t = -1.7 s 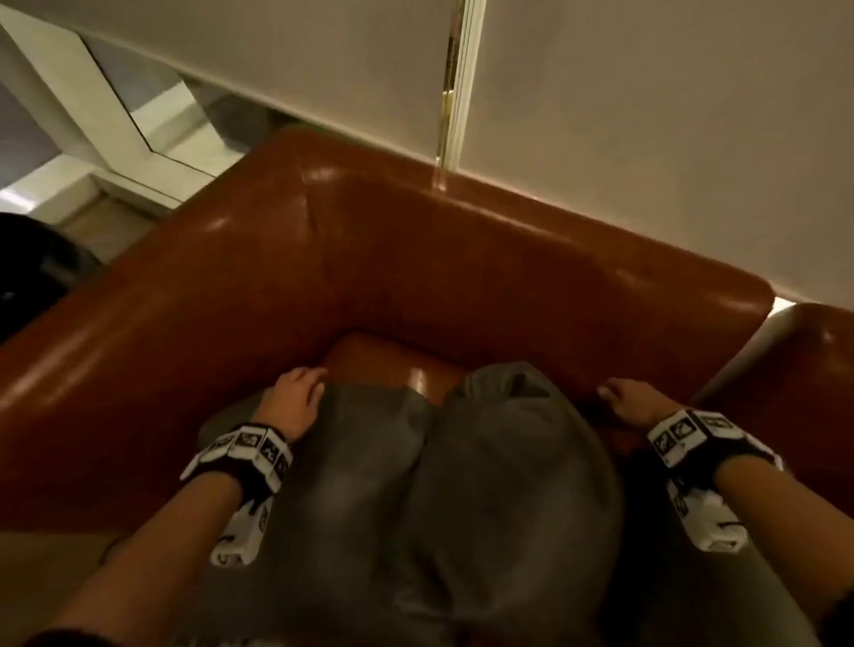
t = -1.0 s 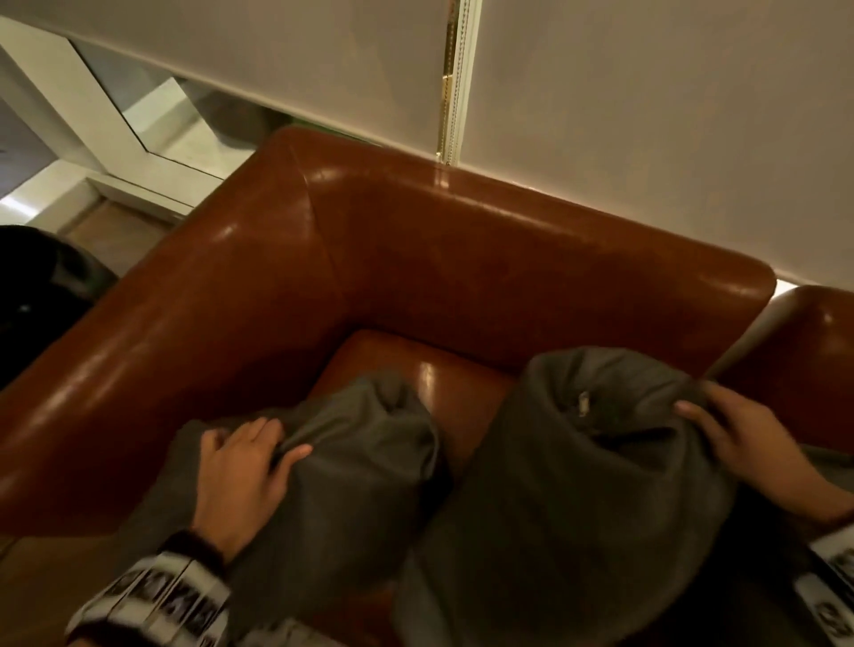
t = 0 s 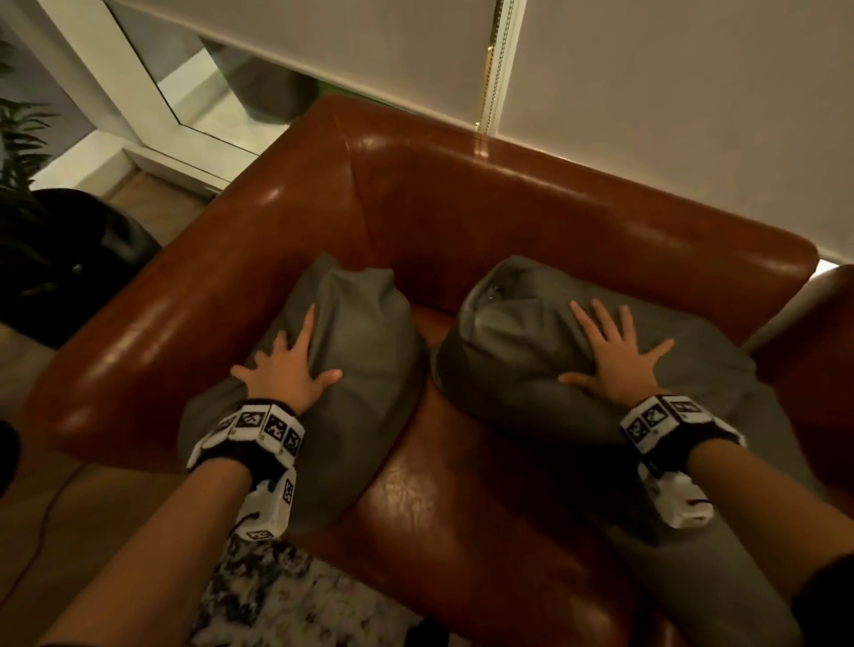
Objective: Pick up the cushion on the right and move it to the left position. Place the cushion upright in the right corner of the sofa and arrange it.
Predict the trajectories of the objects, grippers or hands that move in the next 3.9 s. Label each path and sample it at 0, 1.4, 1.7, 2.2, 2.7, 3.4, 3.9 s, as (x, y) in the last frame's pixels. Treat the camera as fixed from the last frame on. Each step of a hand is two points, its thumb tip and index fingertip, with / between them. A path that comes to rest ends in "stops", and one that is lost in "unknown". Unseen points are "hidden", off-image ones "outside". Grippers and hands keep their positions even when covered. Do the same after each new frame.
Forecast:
gray cushion: (318, 394) (569, 392) hidden hidden hidden hidden hidden
gray cushion: (580, 358) (548, 346) (548, 346) (548, 346) (548, 346) hidden hidden
gray cushion: (721, 540) (721, 540) (680, 497) (665, 487) outside outside outside
left hand: (339, 366)/(310, 305) (759, 363)/(736, 331) outside (839, 458)/(821, 455) outside outside outside
right hand: (558, 377)/(575, 303) (845, 403)/(839, 345) outside outside outside outside outside

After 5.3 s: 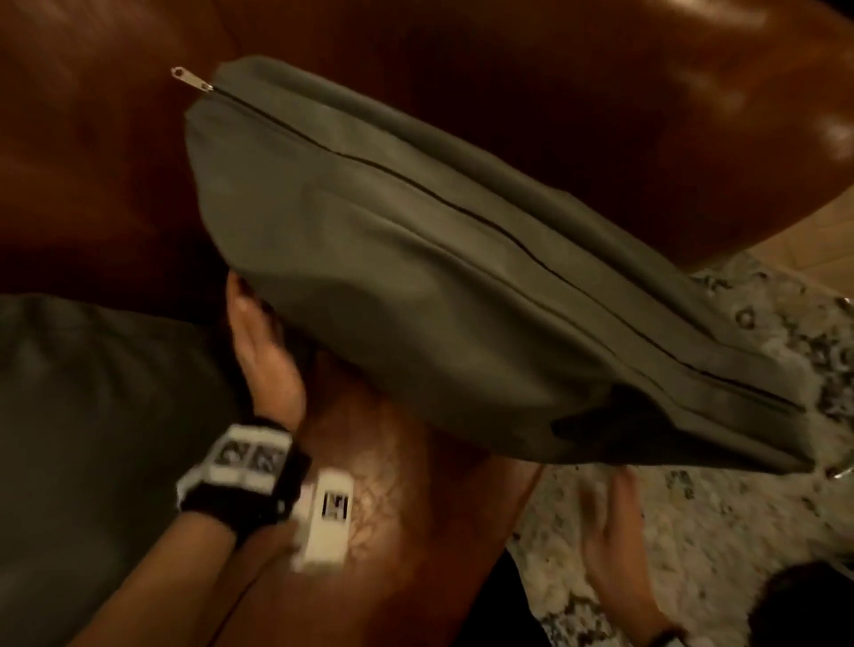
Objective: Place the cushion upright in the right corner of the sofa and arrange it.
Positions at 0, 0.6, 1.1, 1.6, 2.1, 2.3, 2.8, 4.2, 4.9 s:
gray cushion with zipper: (467, 280) (474, 264) (479, 250) (531, 202) (504, 222) (503, 220) (495, 228) (460, 258) (485, 203)

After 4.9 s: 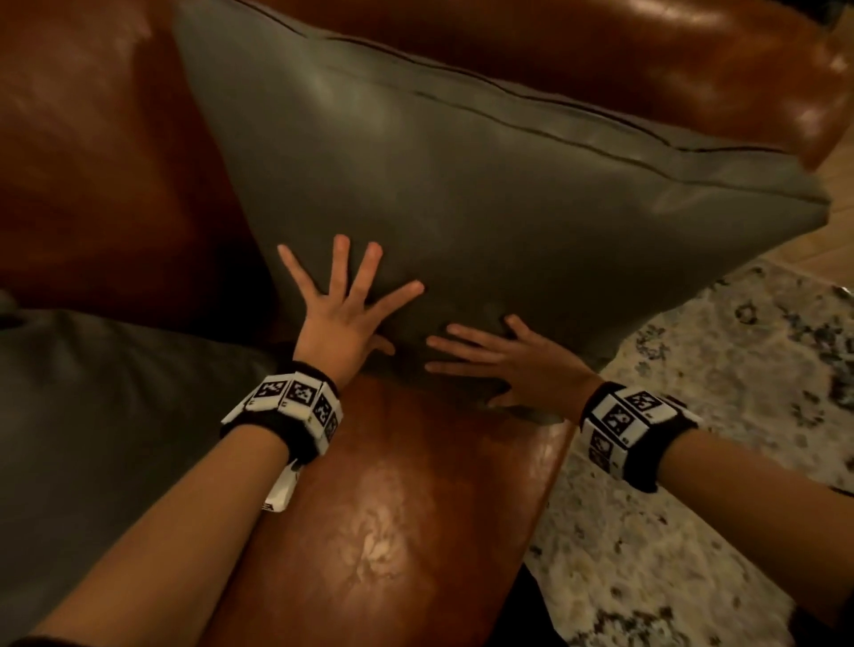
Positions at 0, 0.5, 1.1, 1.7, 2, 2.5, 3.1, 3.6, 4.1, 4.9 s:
gray cushion with zipper: (480, 213) (465, 229) (456, 239) (447, 240) (461, 236) (460, 235) (450, 254) (459, 241) (483, 219) (460, 232)
left hand: (388, 354)/(423, 257) (392, 388)/(408, 292) (410, 381)/(405, 297) (236, 156)/(203, 96) (368, 122)/(387, 76) outside/(187, 35) (185, 41)/(201, 88) outside (402, 299)/(397, 196) (352, 88)/(360, 58)
right hand: (497, 406)/(434, 351) (610, 383)/(606, 373) (632, 384)/(643, 347) (581, 249)/(645, 187) (396, 169)/(418, 111) (777, 220)/(749, 211) (755, 244)/(709, 255) (749, 127)/(752, 156) (480, 396)/(415, 311) (582, 211)/(610, 165)

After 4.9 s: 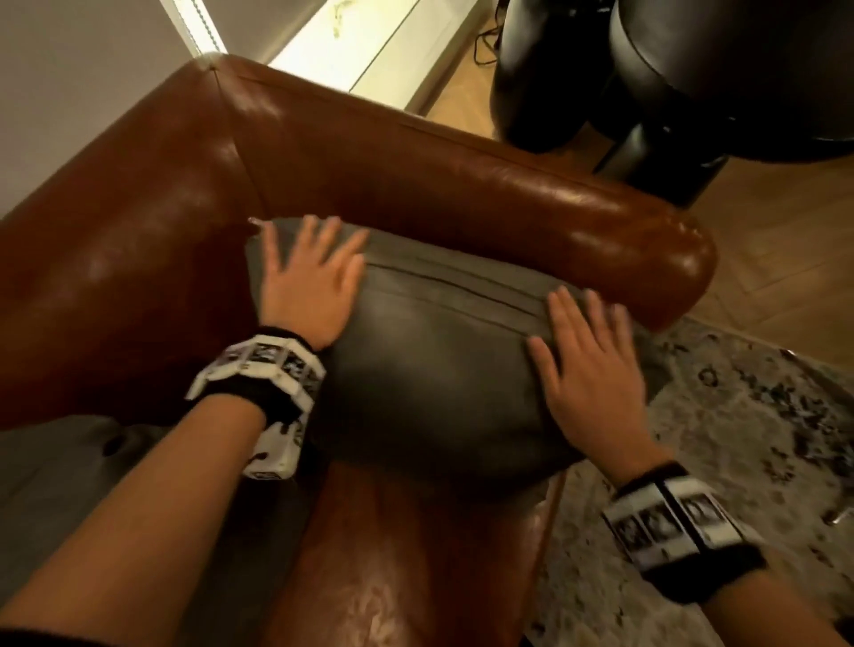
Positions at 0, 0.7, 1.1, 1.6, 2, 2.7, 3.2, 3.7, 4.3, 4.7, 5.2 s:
gray cushion with zipper: (447, 354) (447, 365) (451, 354) (449, 359) (453, 360) (450, 360) (448, 358) (445, 360) (454, 350) (444, 337) (459, 340)
left hand: (367, 260)/(370, 231) (274, 210)/(240, 196) (260, 195)/(268, 237) (264, 244)/(235, 219) (260, 237)/(245, 226) (258, 209)/(250, 222) (426, 310)/(439, 265) (236, 208)/(243, 239) (374, 449)/(382, 347) (385, 360)/(363, 296) (279, 337)/(292, 322)
right hand: (533, 341)/(553, 302) (664, 339)/(625, 357) (689, 344)/(656, 334) (632, 400)/(622, 422) (630, 404)/(625, 403) (664, 336)/(620, 336) (403, 285)/(421, 253) (653, 321)/(629, 363) (402, 420)/(398, 356) (409, 400)/(405, 334) (403, 413)/(402, 349)

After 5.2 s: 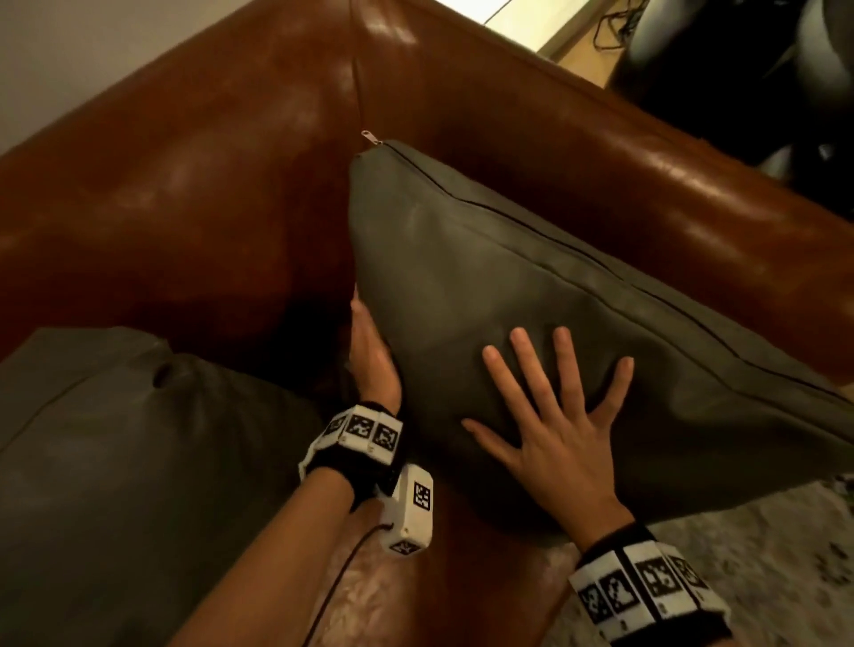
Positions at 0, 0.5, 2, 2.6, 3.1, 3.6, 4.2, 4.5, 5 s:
gray cushion with zipper: (560, 347) (565, 345) (514, 361) (531, 361) (533, 359) (550, 368) (558, 337) (558, 338) (548, 343)
left hand: (356, 294)/(365, 280) (390, 339)/(360, 318) (396, 124)/(388, 135) (358, 165)/(320, 161) (353, 140)/(344, 153) (449, 360)/(398, 267) (499, 437)/(489, 327) (482, 412)/(481, 330) (484, 449)/(479, 342)
right hand: (474, 414)/(496, 343) (470, 401)/(492, 331) outside (788, 458)/(763, 477) (811, 460)/(777, 428) (502, 578)/(573, 510) (613, 436)/(658, 381) (435, 440)/(450, 371) (625, 373)/(683, 313)

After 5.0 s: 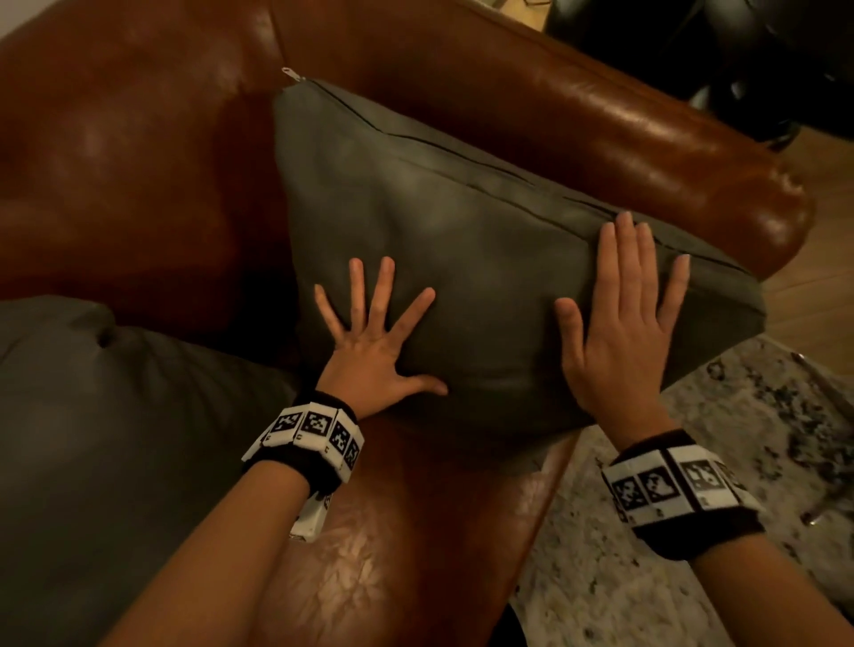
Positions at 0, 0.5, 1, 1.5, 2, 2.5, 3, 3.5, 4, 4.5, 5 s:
gray cushion with zipper: (494, 273) (467, 287) (475, 287) (475, 285) (475, 280) (493, 293) (503, 310) (512, 297) (504, 294) (507, 297) (485, 300)
left hand: (447, 385)/(430, 281) (538, 245)/(551, 205) (544, 262)/(563, 236) (523, 287)/(547, 234) (472, 227)/(475, 184) (333, 57)/(319, 124) (279, 83)/(267, 162) (270, 60)/(253, 91) (282, 65)/(274, 121) (318, 50)/(298, 107) (304, 66)/(271, 61)
right hand: (563, 289)/(609, 228) (603, 325)/(659, 277) (628, 328)/(642, 301) (619, 352)/(623, 307) (502, 264)/(515, 225) (705, 259)/(660, 307) (839, 293)/(699, 316) (740, 391)/(706, 372) (779, 355)/(701, 374) (747, 285)/(693, 335) (691, 272)/(701, 271)

